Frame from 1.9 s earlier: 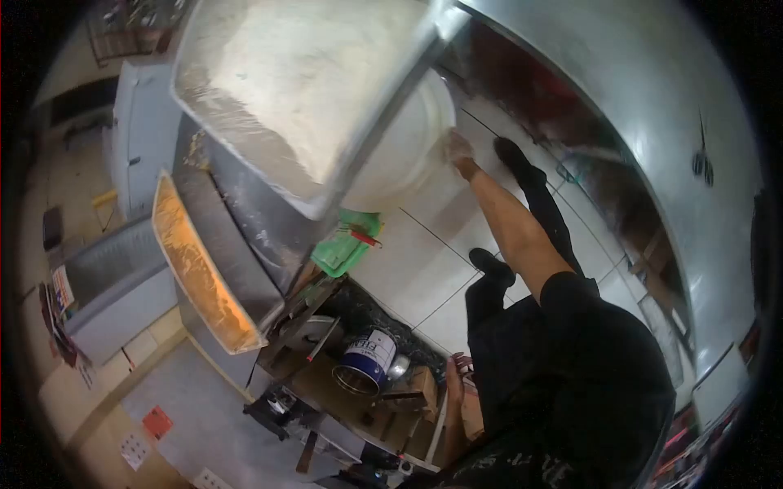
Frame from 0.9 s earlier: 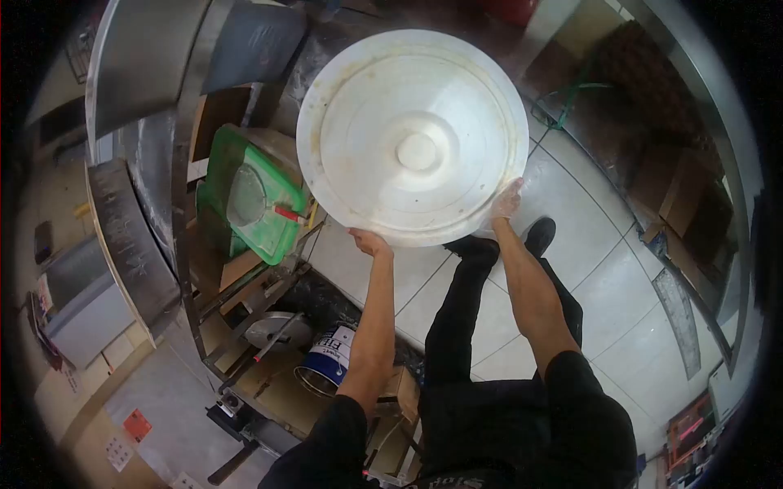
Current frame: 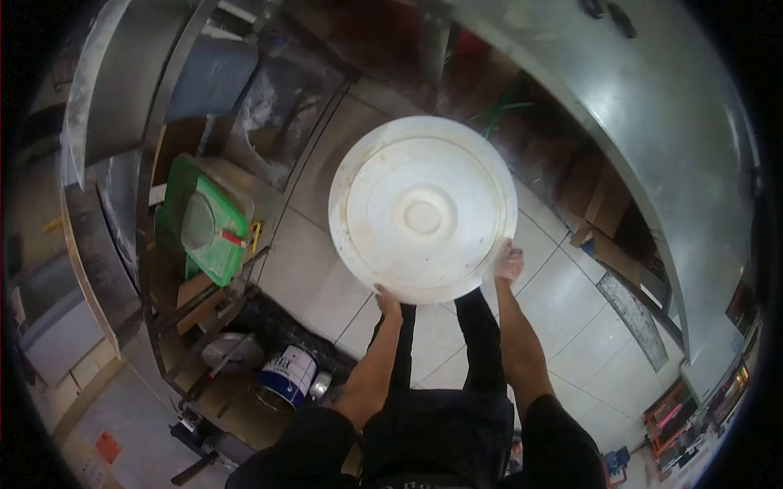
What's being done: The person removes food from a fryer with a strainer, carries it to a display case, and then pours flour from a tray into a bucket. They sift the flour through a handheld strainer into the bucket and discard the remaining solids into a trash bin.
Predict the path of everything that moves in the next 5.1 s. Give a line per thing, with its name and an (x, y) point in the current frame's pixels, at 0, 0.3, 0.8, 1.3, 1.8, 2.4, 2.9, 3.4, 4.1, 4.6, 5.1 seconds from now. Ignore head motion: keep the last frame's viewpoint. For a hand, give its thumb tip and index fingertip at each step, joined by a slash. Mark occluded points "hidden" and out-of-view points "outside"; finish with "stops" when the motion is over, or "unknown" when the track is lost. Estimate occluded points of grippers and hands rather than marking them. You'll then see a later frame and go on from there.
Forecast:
round white lid: (422, 210) (419, 213) hidden (693, 239) (703, 231) stops
wide translucent plastic bowl: hidden hidden hidden hidden (405, 203) (405, 203) (407, 208) (395, 205) (367, 223) (253, 244) (111, 251)
small clear plastic cup: hidden hidden hidden (442, 190) (442, 190) (442, 190) (444, 192) (448, 228) (449, 260) (302, 341) (48, 246)
left hand: (374, 281)/(382, 287) (374, 299)/(376, 293) unknown
right hand: (501, 244)/(510, 247) (516, 248)/(512, 253) (626, 438)/(592, 413) (673, 408)/(661, 385) (635, 373)/(625, 354) (404, 242)/(413, 238) (437, 193)/(450, 181) (446, 232)/(451, 214) (440, 259)/(437, 251) (402, 308)/(413, 278) (109, 226)/(122, 206)

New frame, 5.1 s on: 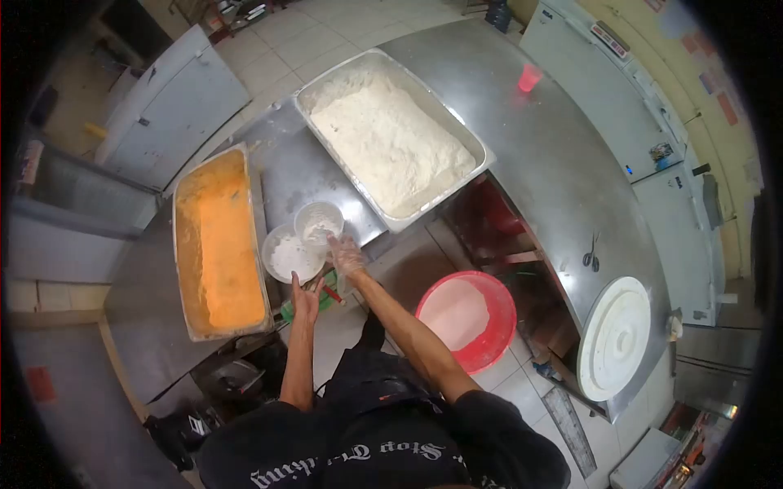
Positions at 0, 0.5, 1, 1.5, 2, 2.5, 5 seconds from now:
wide translucent plastic bowl: (292, 254) (293, 235) stops
small clear plastic cup: (319, 225) (298, 158) (298, 158) (279, 145) (272, 149) (300, 188) (282, 171)
red-handled mesh strainer: (321, 289) (321, 289) (321, 289) (321, 289) (321, 289) (321, 289) (482, 326)
left hand: (296, 271)/(306, 266) (333, 244)/(339, 246) (384, 271)/(379, 281) (282, 138)/(268, 121) (271, 156)/(264, 146) (318, 213)/(308, 203) (450, 349)/(451, 347)
right hand: (329, 244)/(340, 237) (451, 204)/(464, 203) (448, 373)/(448, 373) (468, 419)/(466, 420) (446, 405)/(445, 404) (419, 465)/(419, 464) (438, 477)/(439, 476)

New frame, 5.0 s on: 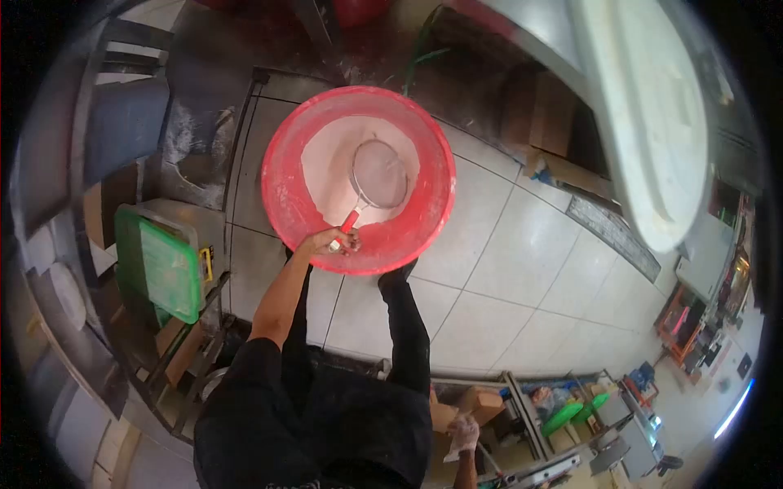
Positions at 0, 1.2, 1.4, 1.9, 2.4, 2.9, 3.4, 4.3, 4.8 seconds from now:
red-handled mesh strainer: (379, 175) (368, 154) stops
steel tray of white flour: (51, 141) (51, 141) (51, 141) (42, 159) (33, 190) (31, 216) (20, 223) (75, 254) (279, 315)
left hand: (350, 243)/(352, 239) (168, 248)/(173, 235) (33, 281)/(41, 265) (32, 296)/(40, 288) unknown
right hand: (458, 417)/(459, 413) (338, 302)/(345, 302) unknown

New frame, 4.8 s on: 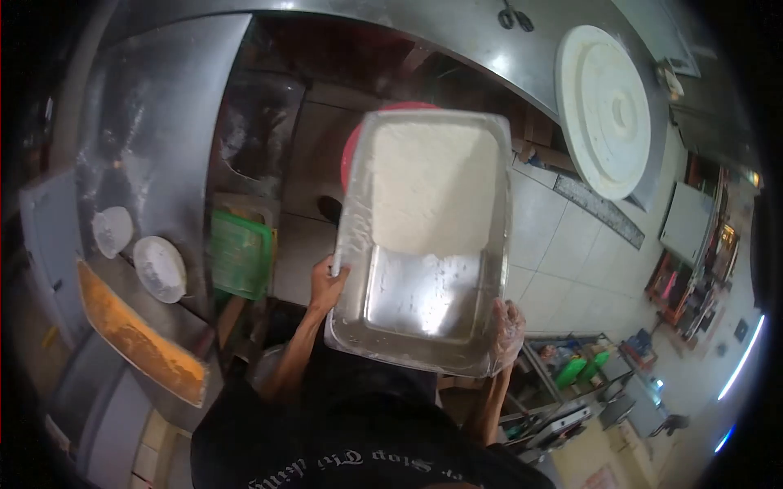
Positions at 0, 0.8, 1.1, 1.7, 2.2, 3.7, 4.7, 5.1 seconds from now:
steel tray of white flour: (422, 241) (441, 232) (437, 224) (433, 221) (429, 220) (432, 254) (204, 176) (204, 176)
left hand: (346, 262)/(346, 258) (402, 247)/(402, 241) (404, 244)/(407, 240) (409, 260)/(412, 257) (407, 247)/(414, 243) (391, 253)/(390, 242) (231, 314)/(216, 297) (381, 232)/(360, 229)
right hand: (497, 303)/(496, 311) (473, 243)/(474, 260) (461, 230)/(463, 246) (432, 223)/(435, 242) (433, 221)/(435, 240) (488, 293)/(490, 302) (404, 165)/(385, 171) (419, 204)/(422, 202)

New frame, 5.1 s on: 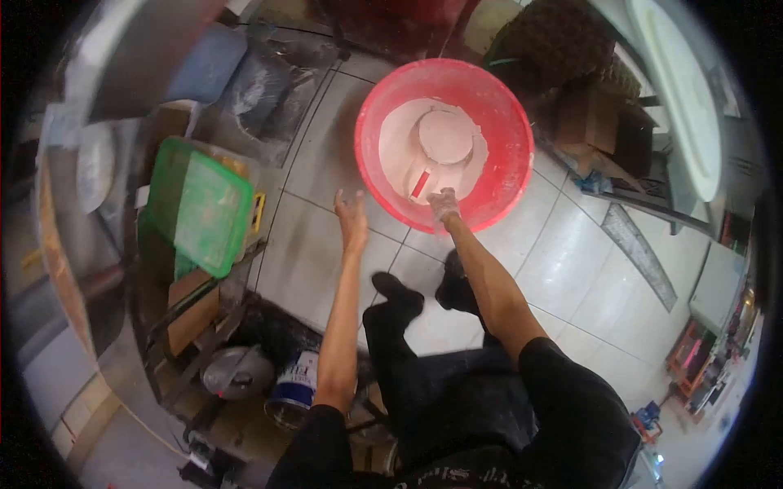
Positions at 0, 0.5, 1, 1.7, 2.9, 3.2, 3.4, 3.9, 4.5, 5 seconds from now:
red-handled mesh strainer: (445, 136) (447, 128) (477, 91) (474, 109) (466, 109) (459, 96) (462, 104) (454, 94) (456, 95) (460, 98)
left hand: (362, 191)/(338, 186) (374, 172)/(359, 154) (370, 113)/(356, 96) (372, 115)/(358, 101) (368, 127)/(354, 116) (366, 131)/(352, 121) (366, 128)/(350, 115) (365, 134)/(353, 125) (363, 123)/(350, 113) (369, 136)/(347, 123)
right hand: (431, 184)/(435, 185) (422, 160)/(424, 162) (454, 160)/(457, 165) (454, 190)/(457, 195) (455, 211)/(457, 211) (436, 209)/(441, 211) (440, 217)/(443, 222) (435, 207)/(433, 204) (431, 206)/(434, 209) (436, 206)/(430, 189)

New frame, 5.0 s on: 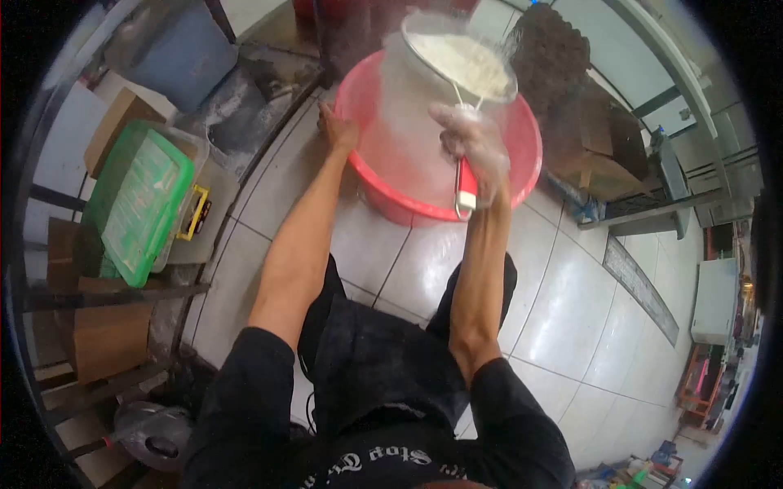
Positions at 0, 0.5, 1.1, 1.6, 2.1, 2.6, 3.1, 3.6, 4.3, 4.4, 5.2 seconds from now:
red-handled mesh strainer: (459, 61) (461, 67) (460, 64) (458, 72) (453, 62) (452, 70) (467, 86) (470, 97) (491, 118) (487, 100) (467, 90)
left hand: (347, 126)/(324, 106) (346, 108)/(333, 95) (349, 121)/(334, 106) (349, 113)/(334, 98) (347, 110)/(334, 95) (350, 110)/(337, 95) (350, 111)/(338, 96) (352, 111)/(338, 96) (353, 117)/(343, 100) (345, 117)/(336, 102) (347, 120)/(333, 105)
right hand: (453, 120)/(438, 108) (447, 112)/(436, 112) (450, 113)/(446, 122) (435, 130)/(429, 121) (419, 131)/(414, 113) (420, 139)/(424, 136) (426, 151)/(430, 147) (429, 155)/(434, 166) (438, 169)/(441, 180) (433, 158)/(438, 167) (424, 137)/(429, 138)

